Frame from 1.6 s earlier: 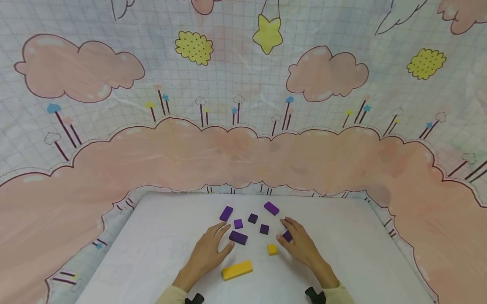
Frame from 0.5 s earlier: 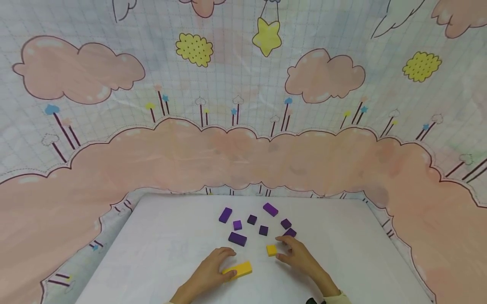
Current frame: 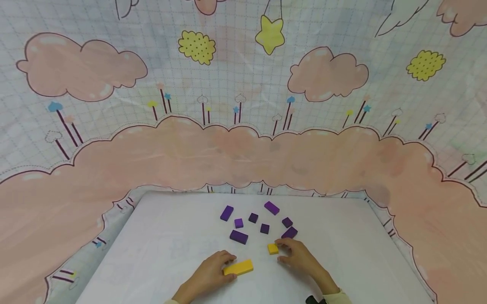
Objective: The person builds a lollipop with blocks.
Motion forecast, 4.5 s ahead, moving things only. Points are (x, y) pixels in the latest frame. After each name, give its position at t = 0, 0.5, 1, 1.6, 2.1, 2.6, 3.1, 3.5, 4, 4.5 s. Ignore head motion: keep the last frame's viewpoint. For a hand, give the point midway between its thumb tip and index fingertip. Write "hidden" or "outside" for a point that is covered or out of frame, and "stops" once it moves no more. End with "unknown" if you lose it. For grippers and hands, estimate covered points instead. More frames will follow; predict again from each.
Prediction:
long yellow block: (238, 269) (239, 269) (238, 268) (242, 265) (246, 261) (249, 257) (252, 256) (252, 256) (253, 258) (252, 261)
small yellow cube: (273, 248) (273, 249) (272, 250) (271, 247) (267, 242) (264, 241) (261, 241) stops
left hand: (232, 269) (232, 272) (232, 272) (235, 269) (240, 266) (243, 263) (246, 262) (247, 262) (245, 264) (247, 267)
right hand: (271, 251) (270, 251) (269, 250) (268, 247) (263, 242) (260, 242) stops

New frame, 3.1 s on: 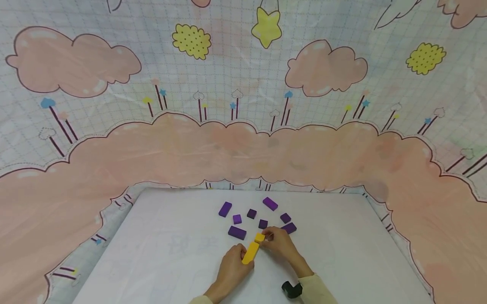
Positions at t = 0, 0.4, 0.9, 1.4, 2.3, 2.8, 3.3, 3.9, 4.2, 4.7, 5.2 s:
right hand: (256, 239) (255, 240) (255, 240) (255, 240) (255, 239) (253, 239) (252, 238) (252, 237) (252, 237) (252, 236) (255, 229)

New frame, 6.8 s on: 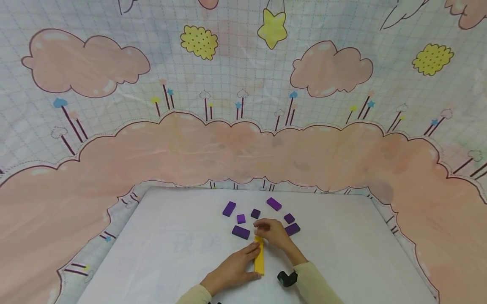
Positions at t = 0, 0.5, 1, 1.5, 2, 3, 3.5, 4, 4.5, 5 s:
purple rectangular block: (241, 232) (241, 232) (241, 231) (241, 230) (243, 229) (258, 229) stops
right hand: (250, 228) (243, 230) (241, 230) (241, 231) (243, 229) (257, 228) (261, 230) (260, 232) (260, 232) (264, 229)

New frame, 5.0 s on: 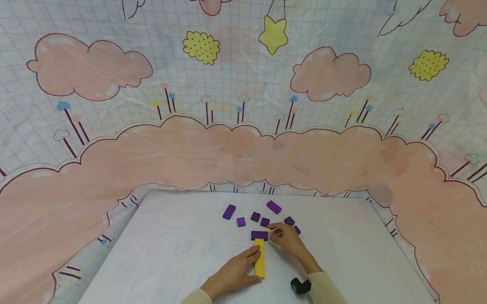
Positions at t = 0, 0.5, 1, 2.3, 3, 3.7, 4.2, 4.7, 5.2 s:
dark purple cube: (265, 222) (265, 222) (265, 222) (266, 222) (265, 220) (260, 224) (257, 224) stops
right hand: (264, 232) (267, 223) (266, 219) (263, 221) (263, 221) (258, 223) (255, 223) stops

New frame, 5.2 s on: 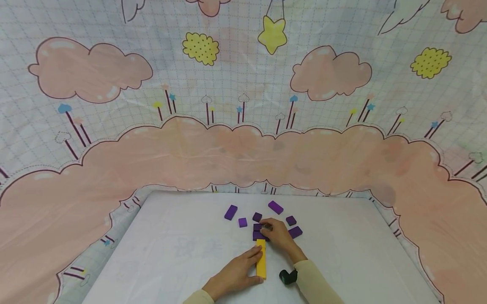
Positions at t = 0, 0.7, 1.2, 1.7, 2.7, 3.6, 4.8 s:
right hand: (255, 227) (256, 225) (259, 218) (260, 214) (253, 215) (253, 215) (259, 214)

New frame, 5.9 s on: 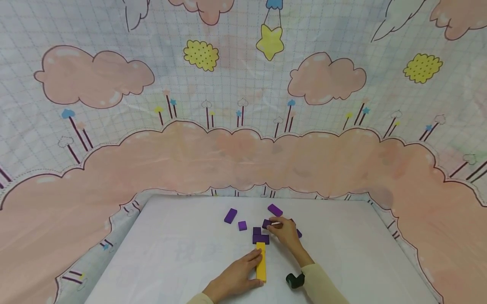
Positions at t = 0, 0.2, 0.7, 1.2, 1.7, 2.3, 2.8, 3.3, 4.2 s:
right hand: (263, 223) (264, 225) (264, 227) (262, 228) (263, 228) (262, 229) (262, 229) (262, 227) (276, 228)

